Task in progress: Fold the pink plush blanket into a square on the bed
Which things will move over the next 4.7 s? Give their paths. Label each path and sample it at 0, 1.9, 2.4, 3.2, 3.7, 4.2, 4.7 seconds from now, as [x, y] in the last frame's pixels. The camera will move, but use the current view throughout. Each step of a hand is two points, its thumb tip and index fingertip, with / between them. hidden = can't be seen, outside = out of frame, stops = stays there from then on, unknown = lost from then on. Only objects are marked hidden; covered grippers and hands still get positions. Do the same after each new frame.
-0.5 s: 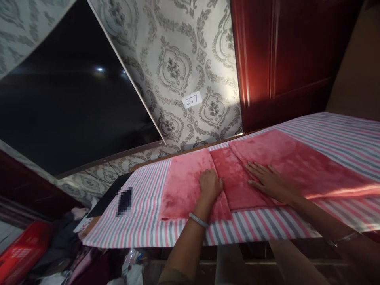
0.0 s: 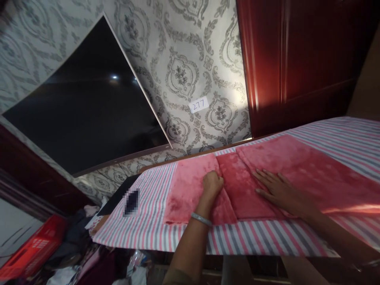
right hand: [256, 191]/[251, 175] [261, 194]/[254, 180] [257, 191]/[252, 176] [256, 189]/[251, 175] [284, 184]/[277, 171] unknown

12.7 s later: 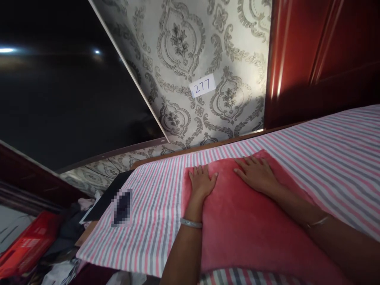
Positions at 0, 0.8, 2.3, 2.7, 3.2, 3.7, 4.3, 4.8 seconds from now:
left hand: [216, 172]/[206, 165] [214, 172]/[203, 161] [233, 243]/[222, 211] [228, 245]/[216, 215] [212, 220]/[207, 201] [214, 185]/[206, 173] unknown
right hand: [234, 168]/[235, 160] [237, 170]/[235, 157] [275, 247]/[259, 214] [281, 253]/[266, 220] [274, 216]/[257, 193] [225, 186]/[221, 172] [245, 179]/[241, 168] [264, 174]/[270, 158]

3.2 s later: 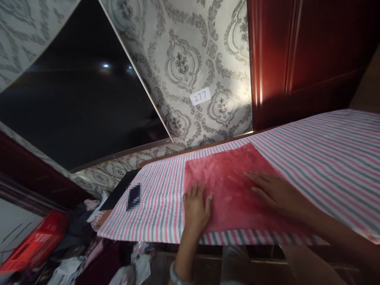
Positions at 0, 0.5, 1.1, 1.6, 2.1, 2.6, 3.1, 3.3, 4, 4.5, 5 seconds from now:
pink plush blanket: [232, 187] [232, 187] [232, 187] [232, 187] [232, 189] [232, 189] [229, 186] [231, 179] [229, 192] stops
left hand: [208, 195]/[204, 184] [210, 174]/[204, 166] unknown
right hand: [251, 188]/[241, 176] [219, 174]/[216, 165] [234, 169]/[232, 161] [249, 164]/[255, 152] [260, 165]/[261, 162] [258, 165]/[258, 162] [257, 164]/[258, 156] [264, 161]/[273, 149] [241, 173]/[240, 154] [235, 185]/[235, 169] [236, 182]/[235, 168]

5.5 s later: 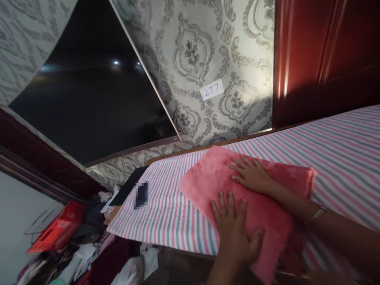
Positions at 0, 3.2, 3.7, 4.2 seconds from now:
pink plush blanket: [246, 199] [226, 213] [218, 203] [244, 221]
left hand: [256, 229]/[247, 199] [205, 213]/[187, 200] [210, 216]/[187, 201] [197, 203]/[183, 191]

